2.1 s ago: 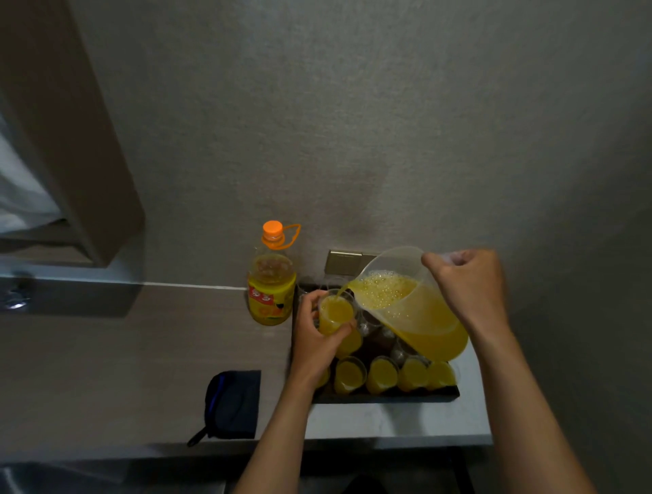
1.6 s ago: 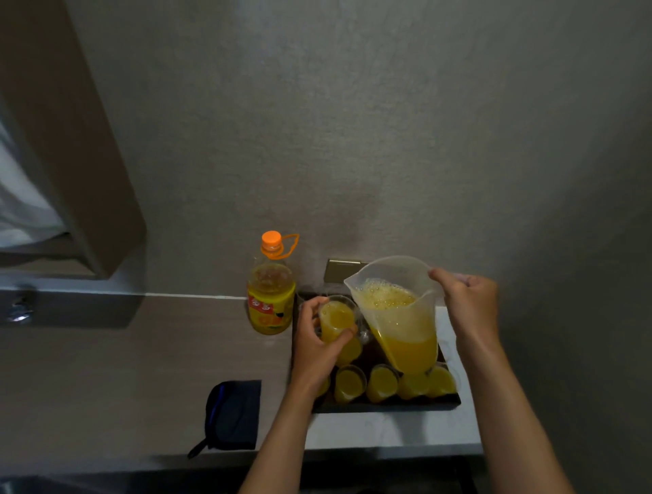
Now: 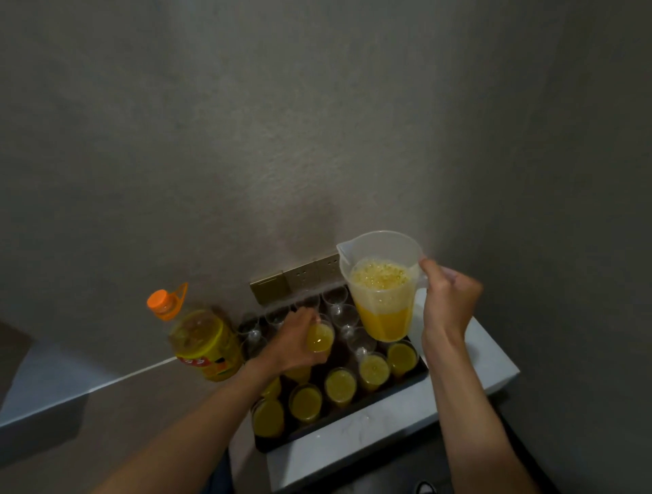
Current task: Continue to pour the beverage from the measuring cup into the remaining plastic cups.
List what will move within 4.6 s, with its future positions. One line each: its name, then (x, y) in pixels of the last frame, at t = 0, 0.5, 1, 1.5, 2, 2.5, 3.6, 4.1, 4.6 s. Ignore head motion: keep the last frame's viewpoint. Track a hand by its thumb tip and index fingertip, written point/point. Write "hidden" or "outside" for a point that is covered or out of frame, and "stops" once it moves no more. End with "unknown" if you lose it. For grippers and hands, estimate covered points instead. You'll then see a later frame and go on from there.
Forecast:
clear plastic measuring jug: (382, 284) (391, 284) (397, 285) (398, 283) (404, 283) (404, 283) (340, 292) (296, 300) (285, 329)
small clear plastic cup: (319, 336) (326, 348) (332, 352) stops
small clear plastic cup: (362, 343) (362, 343) (362, 343) (362, 343) (363, 343) (359, 343) (306, 310) (257, 313) (242, 337)
left hand: (328, 358)/(321, 322) (323, 366)/(334, 333) (332, 365)/(344, 338) (330, 361)/(347, 329) (352, 357)/(373, 316) (357, 352)/(366, 323) (313, 323)/(300, 294) (266, 324)/(238, 298) (248, 344)/(225, 321)
right hand: (419, 261)/(426, 289) (426, 261)/(429, 293) (435, 265)/(439, 299) (436, 263)/(440, 298) (440, 266)/(442, 295) (439, 266)/(444, 295) (374, 258)/(390, 287) (321, 250)/(334, 278) (290, 267)/(311, 296)

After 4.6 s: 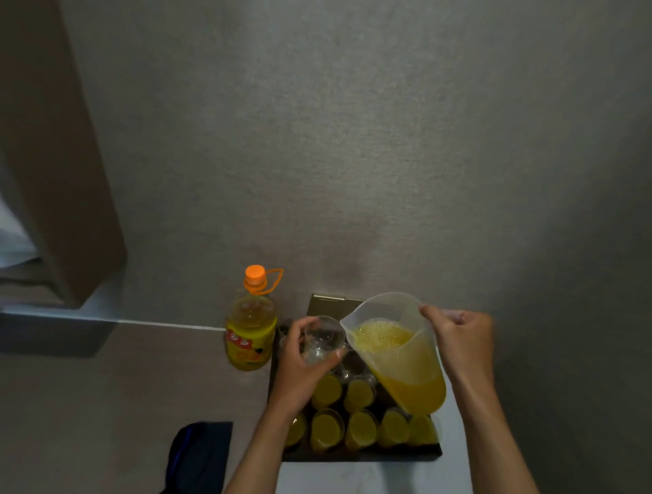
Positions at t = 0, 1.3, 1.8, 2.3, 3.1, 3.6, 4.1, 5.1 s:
clear plastic measuring jug: (397, 351) (401, 368) (404, 365) (400, 353) (391, 338) (391, 337) (393, 338) (398, 340)
small clear plastic cup: (322, 340) (325, 362) (317, 364) (313, 360) (307, 353) (307, 353) (310, 357) (316, 357)
left hand: (345, 349)/(322, 320) (349, 371)/(327, 339) (337, 375)/(316, 342) (334, 371)/(314, 338) (330, 363)/(307, 332) (328, 363)/(306, 333) (331, 366)/(309, 335) (337, 370)/(316, 337)
right hand: (422, 303)/(437, 334) (417, 313)/(438, 347) (419, 308)/(446, 340) (414, 300)/(439, 329) (404, 284)/(433, 313) (407, 283)/(430, 313) (409, 284)/(432, 311) (413, 285)/(436, 314)

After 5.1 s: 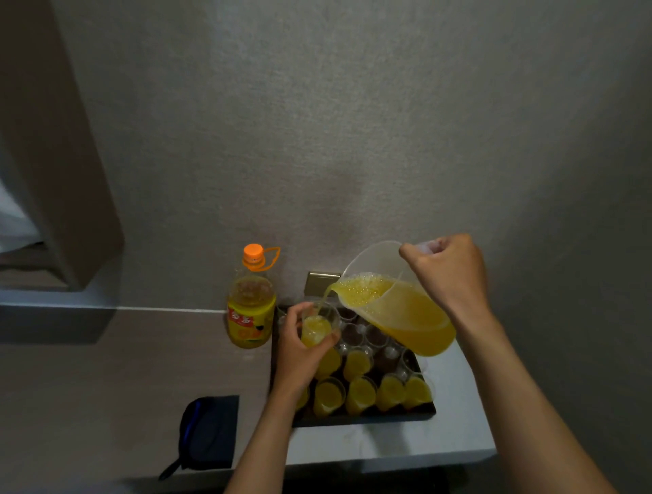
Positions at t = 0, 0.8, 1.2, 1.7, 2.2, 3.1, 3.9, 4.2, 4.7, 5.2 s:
clear plastic measuring jug: (395, 298) (389, 296) (394, 296) (394, 296) (391, 292) (383, 294) (378, 293) (398, 285) (429, 291) (459, 300)
small clear plastic cup: (318, 324) (313, 322) (316, 322) (317, 320) (314, 320) (309, 319) (319, 317) (340, 308) (374, 301) (404, 308)
left hand: (338, 335)/(317, 306) (333, 331)/(312, 304) (335, 331)/(313, 303) (336, 328)/(313, 302) (332, 329)/(311, 304) (328, 327)/(306, 301) (335, 325)/(316, 300) (355, 315)/(337, 291) (384, 316)/(370, 289) (410, 320)/(402, 292)
right hand: (407, 247)/(429, 271) (401, 245)/(425, 269) (404, 246)/(427, 268) (403, 246)/(426, 268) (400, 243)/(421, 265) (393, 245)/(413, 266) (405, 250)/(414, 271) (436, 252)/(446, 277) (468, 268)/(466, 289) (500, 281)/(492, 299)

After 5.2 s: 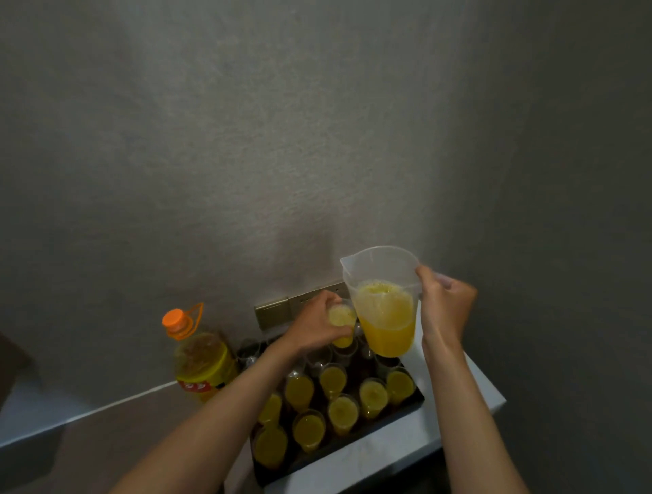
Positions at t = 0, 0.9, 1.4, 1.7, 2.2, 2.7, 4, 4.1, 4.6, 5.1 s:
clear plastic measuring jug: (384, 299) (425, 311) (434, 313) (432, 312) (429, 313) (439, 313) (427, 302) (418, 303) (365, 313) (310, 329)
small clear plastic cup: (341, 322) (367, 347) (363, 363) (359, 369) stops
small clear plastic cup: (387, 363) (387, 363) (387, 363) (387, 363) (387, 363) (388, 358) (377, 334) (367, 327) (299, 326) (253, 355)
left hand: (353, 331)/(342, 301) (364, 365)/(369, 337) (359, 375)/(376, 347) (357, 377)/(374, 347) (362, 377)/(378, 345) (373, 364)/(398, 340) (388, 342)/(381, 310) (379, 337)/(372, 305) (315, 330)/(285, 307) (267, 358)/(232, 344)
right hand: (416, 267)/(415, 288) (460, 285)/(458, 312) (468, 290)/(467, 316) (465, 289)/(465, 318) (460, 289)/(461, 319) (470, 294)/(470, 321) (453, 277)/(456, 297) (445, 277)/(450, 305) (390, 278)/(405, 300) (332, 282)/(347, 307)

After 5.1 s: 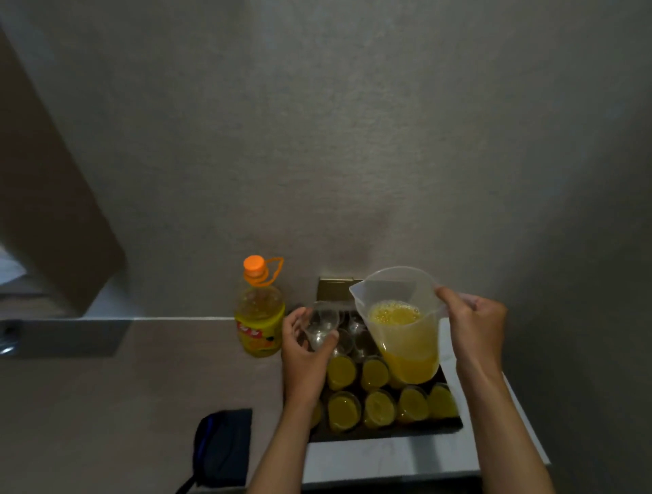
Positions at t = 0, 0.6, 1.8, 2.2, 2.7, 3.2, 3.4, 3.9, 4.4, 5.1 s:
clear plastic measuring jug: (400, 324) (373, 325) (380, 322) (377, 317) (372, 306) (372, 308) (372, 307) (369, 300) (370, 296) (373, 296)
small clear plastic cup: (320, 325) (299, 331) (299, 344) (293, 346) (289, 344) stops
left hand: (336, 333)/(306, 308) (320, 338)/(290, 308) (322, 349)/(292, 320) (317, 351)/(285, 322) (313, 350)/(282, 321) (312, 354)/(283, 323) (313, 356)/(283, 325) (311, 350)/(279, 320) stops
right hand: (437, 285)/(452, 317) (389, 273)/(412, 303) (381, 260)/(413, 286) (375, 252)/(405, 277) (371, 239)/(404, 264) (372, 239)/(405, 265) (370, 238)/(397, 263) (367, 230)/(398, 253) (367, 224)/(394, 245) (368, 223)/(400, 245)

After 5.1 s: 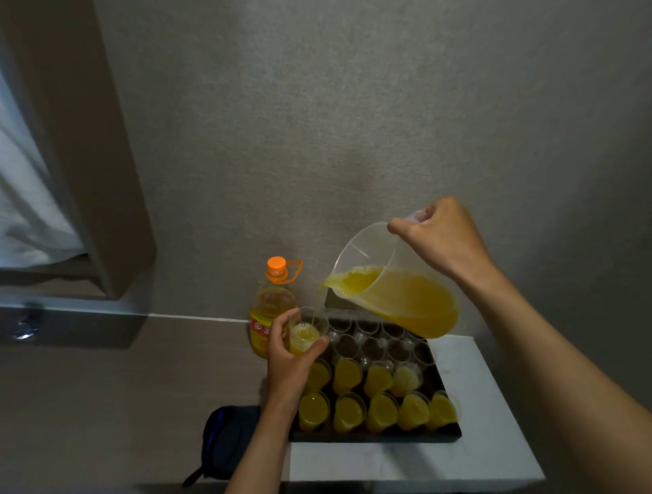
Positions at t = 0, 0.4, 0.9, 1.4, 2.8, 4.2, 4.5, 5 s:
clear plastic measuring jug: (392, 281) (392, 279) (391, 280) (391, 280) (388, 274) (374, 279) (370, 285) (360, 303)
left hand: (327, 339)/(300, 311) (328, 336)/(302, 307) (328, 334)/(301, 307) (326, 334)/(300, 307) (324, 331)/(297, 305) (318, 330)/(290, 304) (319, 328)/(292, 302) (323, 327)/(298, 303)
right hand: (390, 221)/(417, 238) (390, 221)/(418, 236) (388, 221)/(416, 237) (385, 222)/(410, 238) (384, 217)/(410, 231) (368, 224)/(397, 237) (363, 233)/(390, 247) (373, 257)/(392, 279)

